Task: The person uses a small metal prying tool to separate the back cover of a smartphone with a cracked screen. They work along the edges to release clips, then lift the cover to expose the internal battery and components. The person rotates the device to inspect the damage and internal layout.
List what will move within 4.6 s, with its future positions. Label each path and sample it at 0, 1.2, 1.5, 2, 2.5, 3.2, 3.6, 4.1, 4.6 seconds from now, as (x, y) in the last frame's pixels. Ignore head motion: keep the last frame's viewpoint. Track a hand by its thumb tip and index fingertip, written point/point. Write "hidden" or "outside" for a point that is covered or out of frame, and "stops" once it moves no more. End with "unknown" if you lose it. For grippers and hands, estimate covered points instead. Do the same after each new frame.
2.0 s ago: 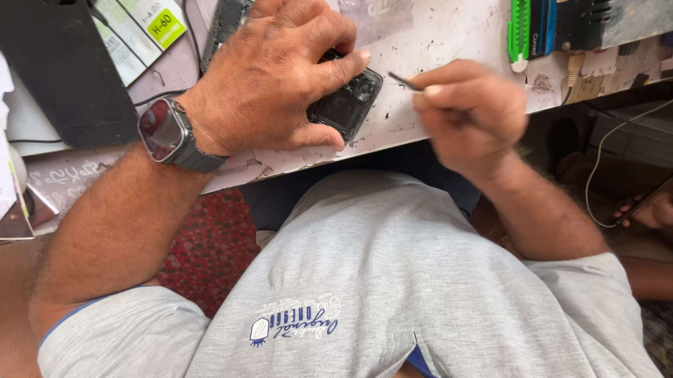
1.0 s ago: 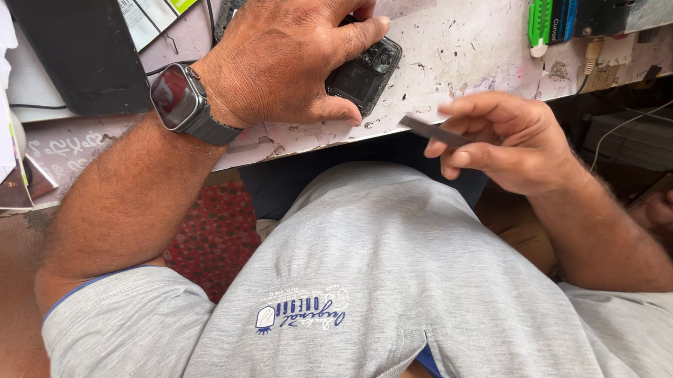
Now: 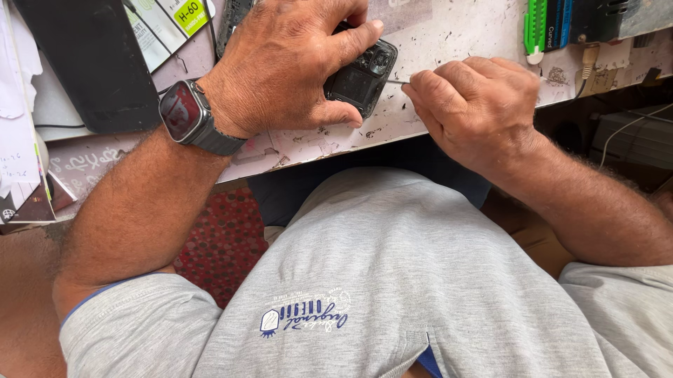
flat metal prying tool: (410, 84) (409, 82) (409, 81) (408, 87) hidden hidden (404, 93) (387, 121) hidden
right hand: (405, 87)/(426, 83) (407, 91)/(429, 100) (410, 82)/(435, 91) (399, 84)/(427, 87) (415, 79)/(441, 108) (414, 81)/(438, 102) (394, 90)/(414, 101) (385, 111)/(408, 117) (400, 108)/(422, 119)

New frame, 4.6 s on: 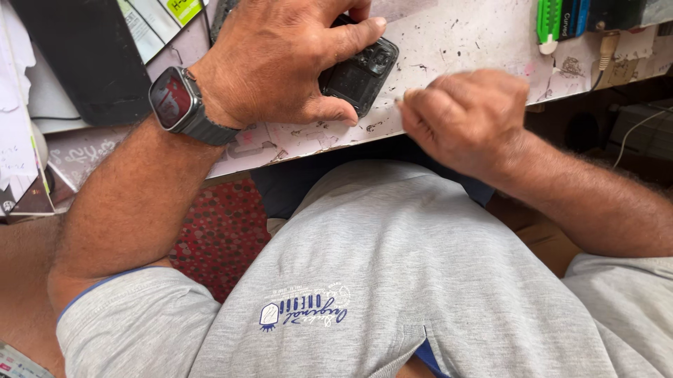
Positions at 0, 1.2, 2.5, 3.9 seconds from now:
flat metal prying tool: hidden (417, 67) (401, 57) (454, 65)
right hand: (404, 100)/(427, 111) (414, 65)/(434, 81) (396, 65)/(417, 36) (462, 77)/(462, 66)

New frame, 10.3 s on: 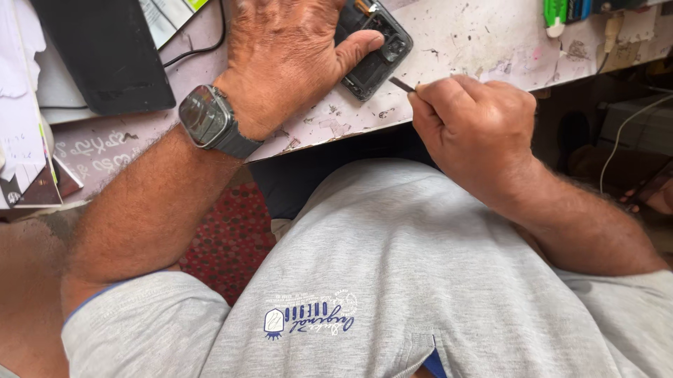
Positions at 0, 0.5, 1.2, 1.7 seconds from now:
black smartphone: hidden (350, 29) (343, 47) hidden
flat metal prying tool: (412, 91) (429, 64) (430, 79) (420, 95)
right hand: (405, 102)/(425, 115) (421, 73)/(439, 95) (425, 84)/(443, 98) (418, 99)/(437, 111)

